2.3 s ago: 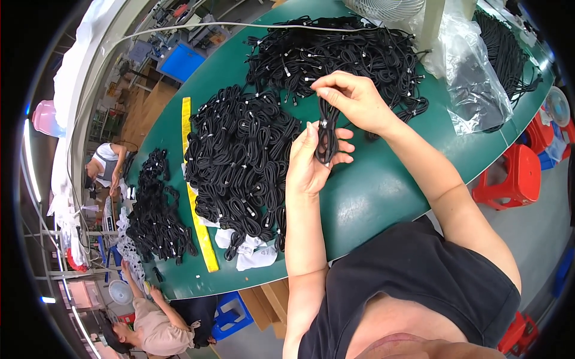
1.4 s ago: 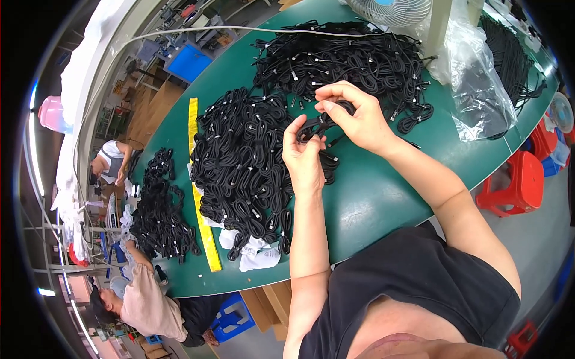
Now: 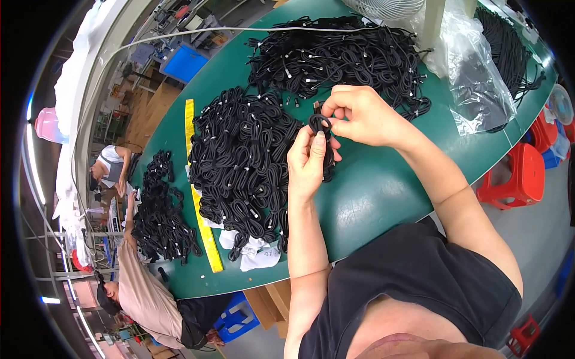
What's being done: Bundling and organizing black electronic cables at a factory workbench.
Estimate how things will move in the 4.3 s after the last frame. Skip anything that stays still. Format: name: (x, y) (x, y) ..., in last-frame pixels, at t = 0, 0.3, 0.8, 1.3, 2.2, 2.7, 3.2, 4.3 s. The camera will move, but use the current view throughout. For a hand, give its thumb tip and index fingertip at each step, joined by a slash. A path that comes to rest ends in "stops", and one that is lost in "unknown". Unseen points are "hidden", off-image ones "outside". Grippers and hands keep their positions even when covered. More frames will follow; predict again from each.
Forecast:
coiled black cable: (322, 139) (320, 135) (308, 154) (341, 191) (350, 196) (357, 193) (355, 169) (308, 171)
coiled black cable: hidden hidden (371, 126) (371, 126) (371, 126) (371, 126) (371, 126) (347, 180)
left hand: (322, 133)/(328, 125) (311, 131)/(321, 126) (298, 148)/(315, 149) (331, 185)/(349, 181) (339, 191)/(366, 193) (349, 194)/(371, 201) (318, 175)/(351, 171) (338, 175)/(353, 168)
right hand: (333, 120)/(330, 113) (325, 113)/(327, 109) (330, 110)/(308, 96) (338, 155)/(323, 159) (344, 150)/(327, 159) (338, 155)/(329, 153) (357, 126)/(346, 128) (373, 187)/(362, 179)

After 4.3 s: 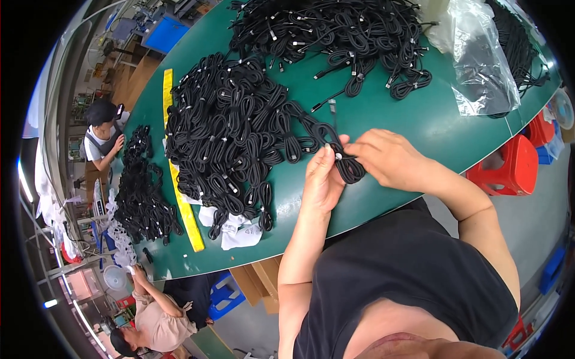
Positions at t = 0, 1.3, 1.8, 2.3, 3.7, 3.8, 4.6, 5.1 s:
coiled black cable: (339, 154) (378, 161) (383, 204) (379, 188) (344, 177) (344, 178) (328, 167) hidden
coiled black cable: (356, 79) (356, 79) (356, 79) (356, 79) (356, 79) (356, 79) (356, 79) (352, 92)
left hand: (325, 146)/(343, 139) (323, 153)/(328, 145) (331, 176)/(338, 164) (328, 181)/(329, 161) (345, 192)/(346, 170) (344, 193)/(344, 173) (287, 175)/(296, 167) (266, 187)/(282, 181)
right hand: (364, 161)/(353, 152) (340, 170)/(342, 161) (357, 188)/(349, 162) (347, 170)/(342, 140) (373, 194)/(360, 180) (367, 194)/(356, 180) (350, 155)/(345, 140) (359, 94)/(357, 87)

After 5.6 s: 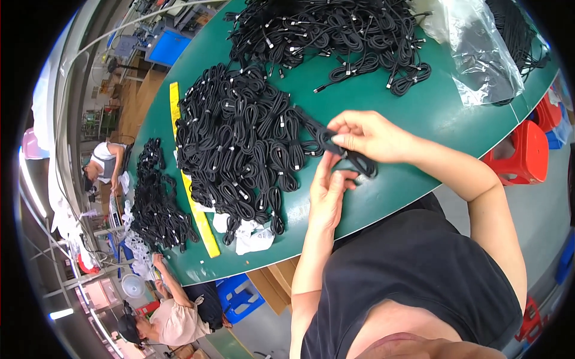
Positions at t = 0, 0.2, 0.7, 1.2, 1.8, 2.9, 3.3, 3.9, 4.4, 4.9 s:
coiled black cable: (343, 150) (338, 166) (327, 179) (326, 177) (330, 176) (319, 180) (317, 177) (326, 173) (337, 170) (346, 169)
left hand: (338, 173)/(332, 151) (336, 169)/(332, 145) (320, 184)/(323, 155) (321, 183)/(323, 162) (329, 183)/(329, 163) (327, 192)/(327, 166) (326, 186)/(323, 165) (333, 183)/(333, 162) (301, 180)/(309, 158) (326, 172)/(335, 165)
right hand: (337, 140)/(329, 133) (342, 157)/(334, 143) (359, 180)/(356, 171) (356, 184)/(359, 177) (364, 183)/(367, 177) (349, 190)/(349, 171) (355, 172)/(358, 168) (350, 181)/(343, 167) (357, 171)/(343, 158) (348, 156)/(343, 154)

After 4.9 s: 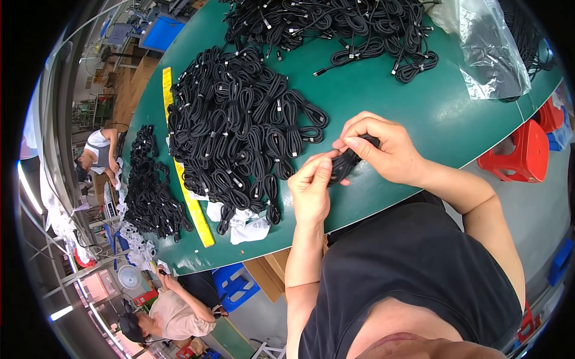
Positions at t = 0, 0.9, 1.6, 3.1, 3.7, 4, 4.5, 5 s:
coiled black cable: (416, 66) (416, 66) (416, 66) (353, 150) (334, 153) (333, 151) (325, 137) (338, 135)
left hand: (326, 160)/(336, 153) (327, 150)/(358, 161) (308, 140)/(340, 144) (347, 152)/(352, 132) (335, 159)/(331, 138) (335, 157)/(326, 140) (324, 143)/(318, 127) (328, 136)/(333, 117)
right hand: (351, 144)/(346, 142) (342, 108)/(328, 120) (361, 100)/(345, 113) (361, 155)/(352, 133) (353, 170)/(354, 167) (353, 161)/(351, 157) (344, 147)/(346, 141) (337, 126)/(334, 110)

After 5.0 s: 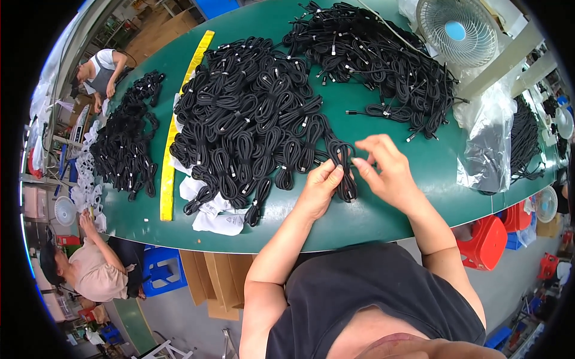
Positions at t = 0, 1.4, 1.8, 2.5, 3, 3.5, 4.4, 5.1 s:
left hand: (341, 168)/(348, 153) (339, 182)/(348, 165) (346, 185)/(348, 167) (325, 165)/(328, 156) (332, 169)/(332, 162) (329, 168)/(332, 164) (329, 173)/(342, 173) (318, 167)/(329, 154)
right hand: (357, 162)/(361, 148) (361, 142)/(354, 147) (349, 156)/(340, 162) (348, 177)/(350, 175) (343, 179)/(347, 178) (341, 179)/(344, 171) (357, 146)/(351, 147) (381, 131)/(385, 120)

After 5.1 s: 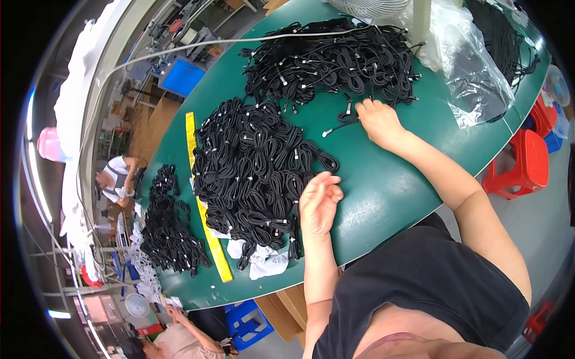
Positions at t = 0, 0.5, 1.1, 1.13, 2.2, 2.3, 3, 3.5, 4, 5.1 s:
coiled black cable: (358, 113) (328, 182) (315, 181) (316, 181) (328, 182) (338, 182) (330, 181) (337, 187) (339, 188) (259, 159)
left hand: (319, 188)/(326, 172) (329, 181)/(333, 168) (317, 182)/(317, 171) (321, 182)/(322, 170) (333, 183)/(334, 172) (346, 190)/(345, 178) (341, 188)/(330, 174) (322, 183)/(335, 178) (309, 182)/(341, 183) (236, 198)/(254, 170)
right hand: (366, 123)/(362, 111) (348, 182)/(342, 175) (351, 178)/(352, 174) (351, 178)/(352, 174) (348, 168)/(343, 159) (354, 171)/(340, 163) (358, 168)/(350, 164) (348, 179)/(338, 156) (339, 169)/(345, 175) (307, 130)/(310, 124)

